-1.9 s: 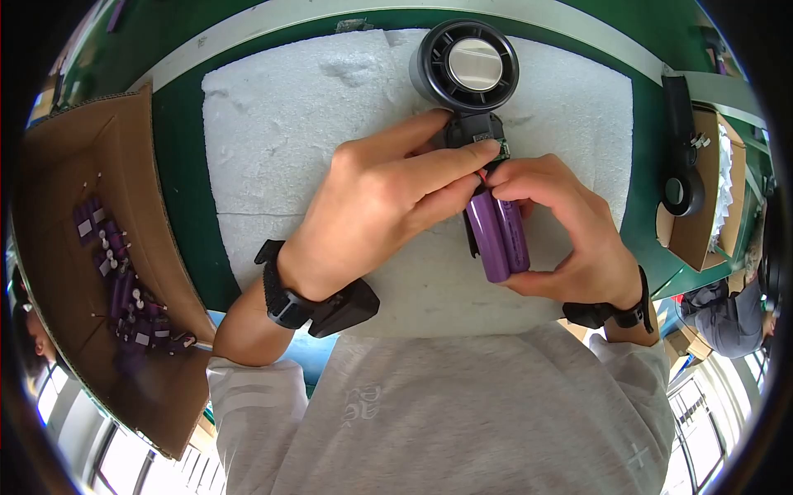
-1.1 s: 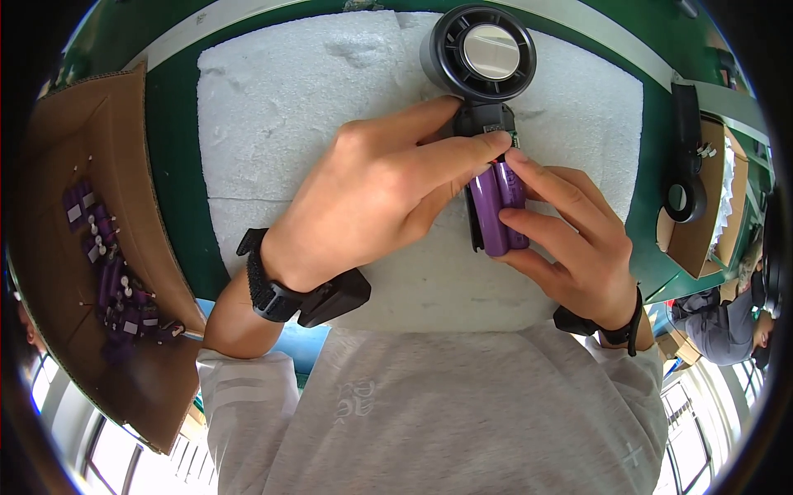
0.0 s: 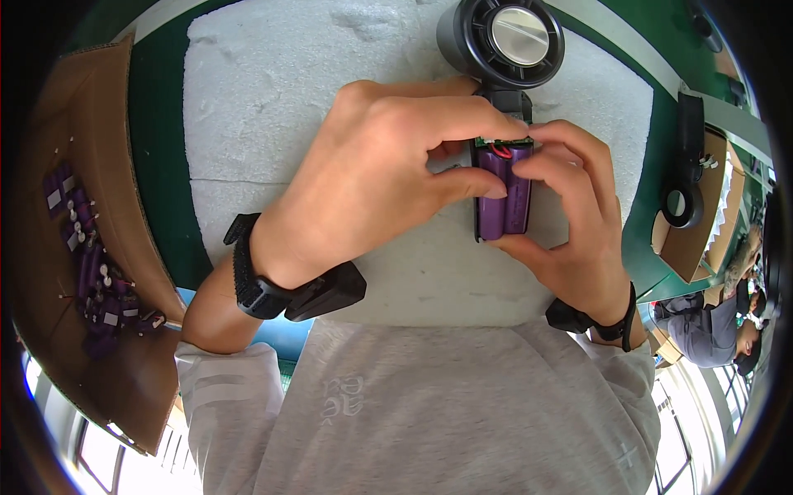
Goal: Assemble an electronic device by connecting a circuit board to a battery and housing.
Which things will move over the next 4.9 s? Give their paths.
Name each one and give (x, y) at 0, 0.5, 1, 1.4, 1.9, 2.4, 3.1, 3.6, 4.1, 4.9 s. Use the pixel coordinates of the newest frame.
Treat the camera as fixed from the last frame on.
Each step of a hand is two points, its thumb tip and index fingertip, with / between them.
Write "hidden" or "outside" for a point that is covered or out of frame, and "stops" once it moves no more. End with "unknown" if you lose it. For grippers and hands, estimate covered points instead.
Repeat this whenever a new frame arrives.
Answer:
black handheld fan housing: (504, 90) (513, 96) (516, 90) outside hidden hidden hidden hidden hidden hidden
purple battery pack: (503, 193) (512, 224) (502, 234) outside hidden hidden hidden hidden hidden hidden
black handheld fan housing: (688, 176) (688, 176) (688, 176) (688, 176) (688, 176) (682, 123) (546, 110) (523, 153) (528, 155) (509, 160)
small green circuit board: hidden hidden hidden hidden hidden hidden (524, 160) (472, 209) (475, 213) (468, 219)
left hand: (477, 180)/(513, 130) (490, 180)/(517, 125) (486, 170)/(518, 114) (478, 140)/(510, 77) (464, 135)/(482, 98) (474, 118)/(493, 96) (372, 42)/outside (168, 265)/(129, 278) (164, 264)/(123, 288) (166, 291)/(169, 306)
right hand: (502, 230)/(514, 179) (506, 232)/(506, 162) (499, 225)/(504, 150) (562, 21)/outside (666, 122)/(681, 85) (681, 122)/(696, 101) (562, 196)/(529, 194) (532, 235)/(502, 236) (536, 230)/(522, 236) (556, 206)/(548, 227)

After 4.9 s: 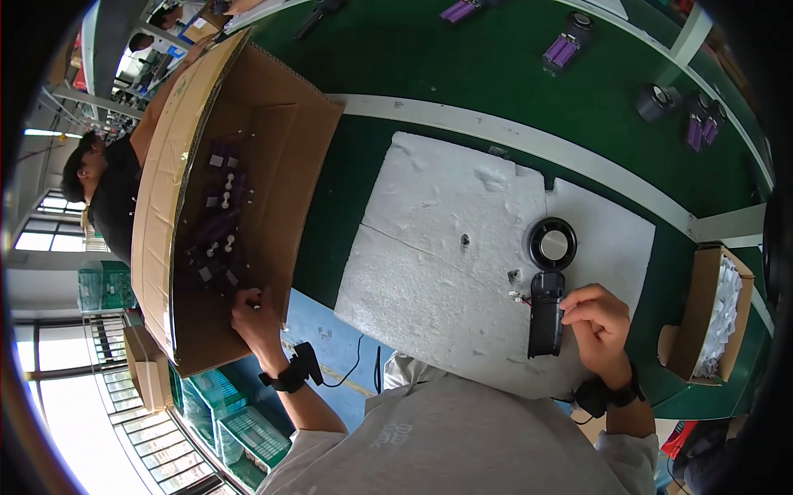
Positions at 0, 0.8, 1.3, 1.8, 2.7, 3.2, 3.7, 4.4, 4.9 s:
black handheld fan housing: (549, 275) (553, 273) (574, 251) (569, 251) (566, 254) stops
purple battery pack: (252, 301) (584, 327) (591, 317) (587, 311) (586, 312) (588, 314) (600, 301) hidden hidden
small green circuit board: (518, 296) (518, 296) (533, 269) (549, 286) (548, 287) (547, 277) (544, 282) (548, 275) (549, 276)
left hand: (265, 288)/(259, 301) (513, 322)/(530, 291) (529, 290)/(546, 260) (534, 296)/(552, 279) (535, 293)/(557, 292) (537, 292)/(556, 284) (535, 290)/(552, 286) (555, 298)/(557, 284) (551, 294)/(558, 283)
right hand: (576, 310)/(567, 320) (586, 299)/(582, 294) (566, 298)/(577, 287) (556, 304)/(565, 286) (559, 304)/(561, 288) (584, 294)/(593, 268) (611, 276)/(600, 271) (568, 297)/(570, 278) (561, 303)/(564, 291)

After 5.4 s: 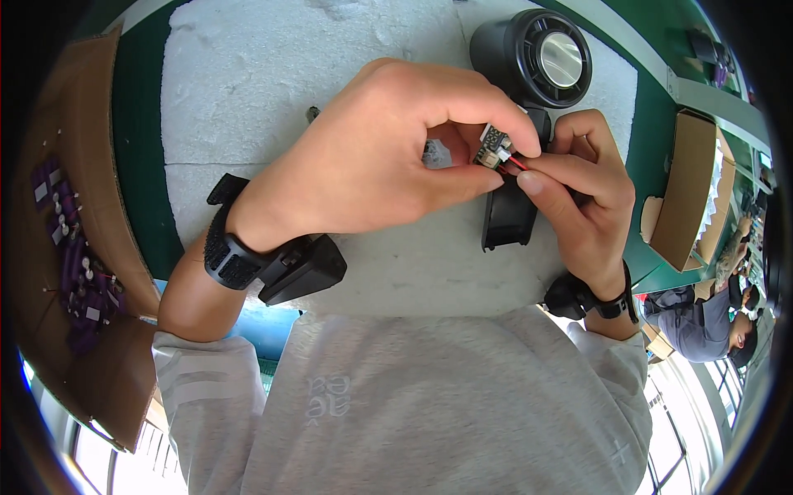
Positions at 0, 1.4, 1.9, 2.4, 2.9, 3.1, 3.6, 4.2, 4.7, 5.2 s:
purple battery pack: hidden (574, 198) (573, 197) (543, 200) (542, 205) (543, 203) (551, 191) (551, 190) (551, 205) (549, 205)
small green circuit board: (494, 147) (507, 130) (521, 134) (531, 136) (535, 144) (539, 145) (537, 141) (536, 140) (527, 138) (519, 152)
left hand: (488, 173)/(526, 152) (476, 158)/(526, 106) (485, 160)/(537, 120) (479, 146)/(541, 124) (479, 143)/(527, 126) (480, 143)/(525, 128) (480, 140)/(522, 129) (486, 140)/(527, 131) (485, 152)/(526, 108) (470, 150)/(526, 129)
right hand: (514, 183)/(517, 161) (510, 181)/(515, 160) (509, 179)/(514, 158) (524, 161)/(546, 128) (514, 163)/(540, 122) (519, 160)/(541, 117) (527, 154)/(540, 109) (528, 151)/(536, 108) (530, 156)/(533, 120) (524, 164)/(527, 134)

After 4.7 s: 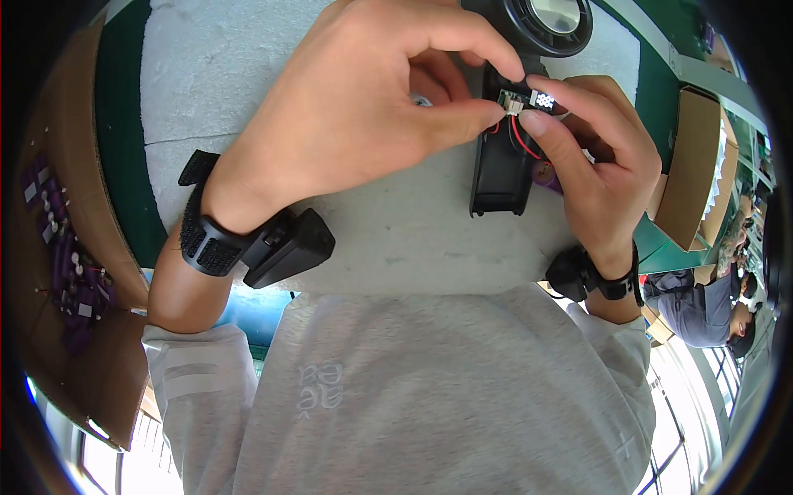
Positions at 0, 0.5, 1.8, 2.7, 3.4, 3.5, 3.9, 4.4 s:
black handheld fan housing: (522, 72) (517, 74) (521, 69) (488, 34) (479, 34) stops
purple battery pack: (555, 173) (553, 174) (556, 167) (568, 123) (552, 108) stops
small green circuit board: (527, 100) (518, 115) (517, 101) (489, 55) stops
left hand: (481, 114)/(525, 67) (465, 113)/(526, 90) (475, 98)/(546, 87) (446, 78)/(518, 40) (450, 82)/(501, 42) (449, 83)/(497, 43) stops
right hand: (531, 121)/(533, 82) (524, 130)/(527, 97) (532, 107)/(549, 87) (564, 147)/(566, 89) (572, 134)/(579, 116) stops

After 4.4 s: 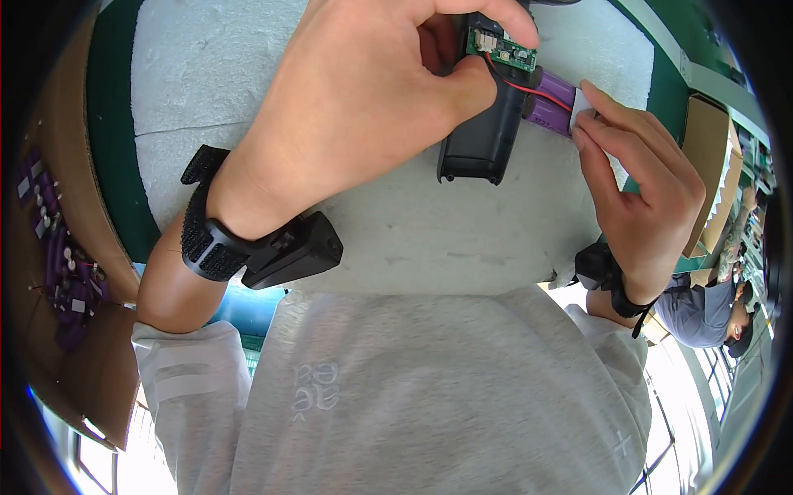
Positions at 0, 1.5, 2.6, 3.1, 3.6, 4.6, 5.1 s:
black handheld fan housing: (498, 27) outside (541, 22) (550, 23) (544, 16) (540, 6) (541, 8)
purple battery pack: (566, 106) (581, 116) (600, 170) (625, 234) (626, 216) (526, 154) (519, 141)
small green circuit board: (503, 49) (502, 71) (457, 67) (466, 67) (504, 80) (511, 85) hidden
left hand: (462, 74)/(510, 35) (457, 82)/(510, 59) (423, 85)/(466, 55) (426, 86)/(471, 50) (477, 101)/(513, 58) (454, 89)/(518, 61) (459, 88)/(524, 60)
right hand: (584, 134)/(590, 121) (585, 140)/(595, 136) (511, 160)/(511, 88) (520, 273)/(474, 128) (558, 284)/(546, 125) (499, 212)/(509, 137) (492, 204)/(505, 141)

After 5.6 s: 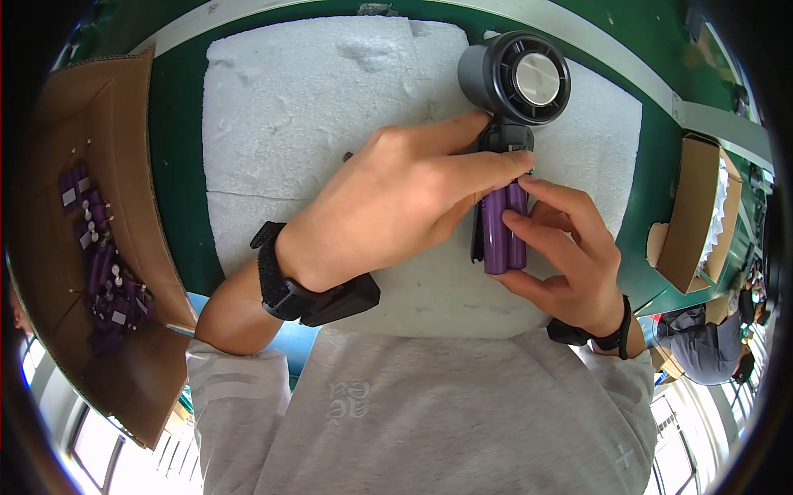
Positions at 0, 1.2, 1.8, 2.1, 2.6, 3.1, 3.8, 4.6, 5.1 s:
black handheld fan housing: (509, 130) (494, 141) (501, 136) (498, 145) (576, 11) hidden hidden hidden hidden
purple battery pack: (504, 228) (483, 221) (488, 236) (483, 247) (563, 70) hidden hidden hidden hidden
small green circuit board: hidden (505, 167) (510, 149) (504, 161) hidden hidden hidden hidden hidden
purple battery pack: hidden hidden hidden hidden hidden hidden hidden (556, 156) (574, 173)
left hand: (480, 177)/(520, 153) (487, 192)/(526, 158) (493, 193)/(526, 145) (490, 197)/(519, 155) (500, 139)/(517, 81) (282, 52)/(273, 22) (100, 182)/(96, 178) (545, 136)/(557, 105) (564, 205)/(580, 136)
right hand: (505, 267)/(509, 214) (494, 249)/(516, 199) (494, 245)/(504, 173) (498, 247)/(508, 182) (567, 106)/(594, 46) (546, 136)/(545, 132) (534, 139)/(533, 136) (525, 186)/(533, 114) (549, 206)/(570, 116)

